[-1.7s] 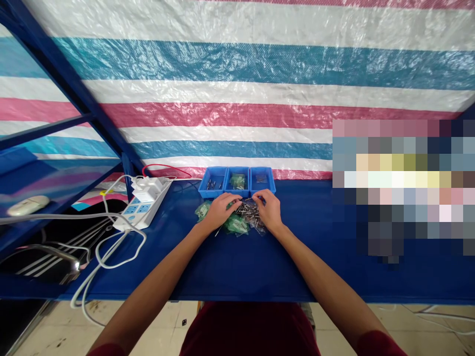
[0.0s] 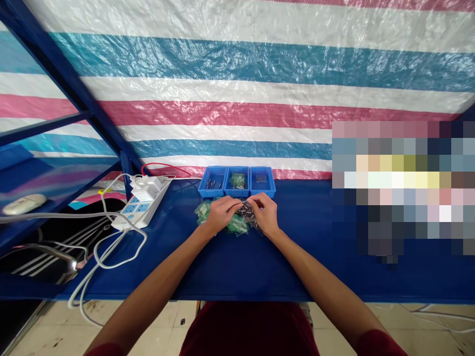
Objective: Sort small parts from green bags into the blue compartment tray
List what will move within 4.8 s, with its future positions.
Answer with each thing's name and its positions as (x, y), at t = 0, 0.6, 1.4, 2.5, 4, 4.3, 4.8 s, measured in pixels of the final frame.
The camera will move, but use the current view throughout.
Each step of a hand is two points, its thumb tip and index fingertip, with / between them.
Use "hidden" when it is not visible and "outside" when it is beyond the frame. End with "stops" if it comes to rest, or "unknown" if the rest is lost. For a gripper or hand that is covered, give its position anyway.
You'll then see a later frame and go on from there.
right hand: (249, 199)/(247, 203) (249, 200)/(246, 203) (245, 207)/(239, 209) (245, 206)/(243, 210) (249, 202)/(244, 205) (246, 203)/(243, 207) (251, 201)/(246, 204)

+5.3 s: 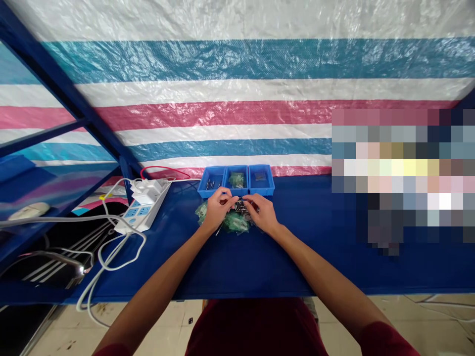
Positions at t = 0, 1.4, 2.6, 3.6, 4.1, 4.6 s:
small metal pin: (240, 198) (213, 184) hidden hidden hidden hidden
small green plastic bag: hidden hidden (235, 212) (240, 200) stops
left hand: (239, 198)/(231, 198) (213, 187)/(213, 185) (240, 217)/(242, 216) (239, 200)/(236, 196) (236, 197)/(226, 213) (235, 196)/(238, 191)

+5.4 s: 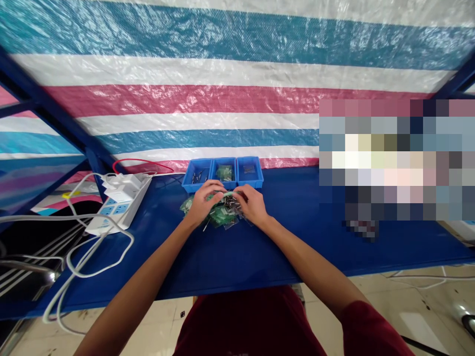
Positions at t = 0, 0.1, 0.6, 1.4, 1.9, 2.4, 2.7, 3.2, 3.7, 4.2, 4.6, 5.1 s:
small green plastic bag: (229, 195) (229, 196) (227, 195) (227, 190) (229, 192) (229, 193) (225, 193) (227, 191) (224, 172) stops
left hand: (223, 192)/(225, 193) (227, 196)/(227, 193) (225, 192)/(220, 188) (226, 192)/(220, 184) (227, 194)/(223, 194) (224, 191)/(225, 191) (222, 188)/(220, 196) (225, 193)/(224, 194) (217, 176)/(211, 164) (229, 202)/(230, 198) (229, 202)/(230, 199) (223, 193)/(224, 193)

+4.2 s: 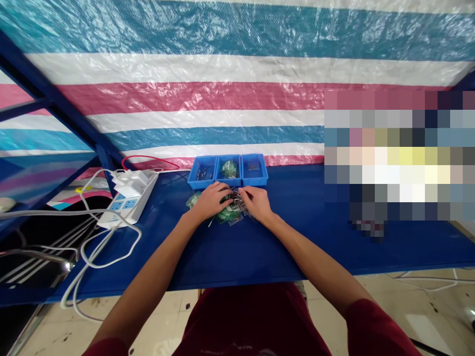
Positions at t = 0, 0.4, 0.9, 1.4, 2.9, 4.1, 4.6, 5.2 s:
left hand: (233, 199)/(234, 195) (233, 199)/(234, 196) (227, 189)/(228, 190) (227, 186)/(227, 187) (229, 190)/(228, 192) (228, 188)/(228, 193) (232, 193)/(232, 190) (228, 188)/(229, 180)

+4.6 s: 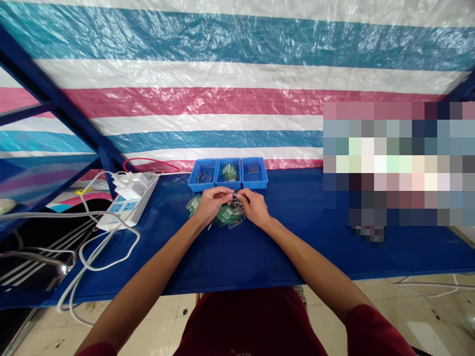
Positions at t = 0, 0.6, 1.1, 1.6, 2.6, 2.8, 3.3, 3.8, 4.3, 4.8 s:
small metal pin: (234, 194) (226, 189) (228, 190) (228, 190) (230, 192) (231, 194) (232, 194) (204, 172) hidden hidden
left hand: (233, 196)/(233, 193) (228, 191)/(230, 183) (228, 189)/(232, 186) (228, 191)/(232, 190) (226, 188)/(223, 192) (229, 191)/(227, 195) (230, 193)/(230, 198) (202, 178)/(199, 175) (224, 203)/(223, 195) (221, 195)/(223, 197)
right hand: (237, 194)/(236, 199) (242, 190)/(240, 198) (242, 191)/(240, 199) (241, 191)/(240, 199) (235, 197)/(233, 192) (236, 196)/(234, 195) (236, 195)/(239, 206) stops

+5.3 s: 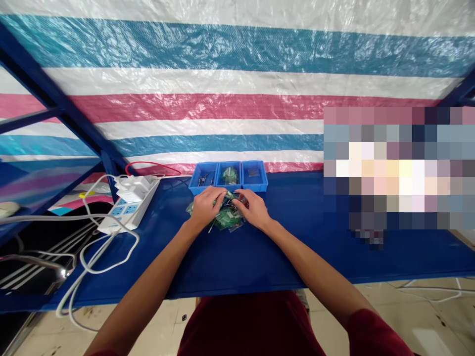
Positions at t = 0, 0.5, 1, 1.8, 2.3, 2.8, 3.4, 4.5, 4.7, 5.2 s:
small green plastic bag: (228, 197) (233, 197) (234, 195) (235, 194) (234, 196) (234, 196) (232, 195) (227, 176) stops
left hand: (224, 194)/(227, 194) (233, 197)/(230, 191) (229, 192)/(234, 194) (231, 196)/(228, 191) (230, 194)/(230, 192) (228, 193)/(227, 201) (225, 190)/(230, 193) (222, 179)/(221, 171) (219, 214)/(221, 194) (221, 237)/(221, 205)
right hand: (234, 200)/(233, 193) (240, 197)/(237, 191) (244, 195)/(237, 193) (239, 195)/(241, 203) (245, 196)/(237, 192) (240, 196)/(238, 191) (242, 195)/(237, 195) (242, 193)/(238, 195) (234, 210)/(232, 191) unknown

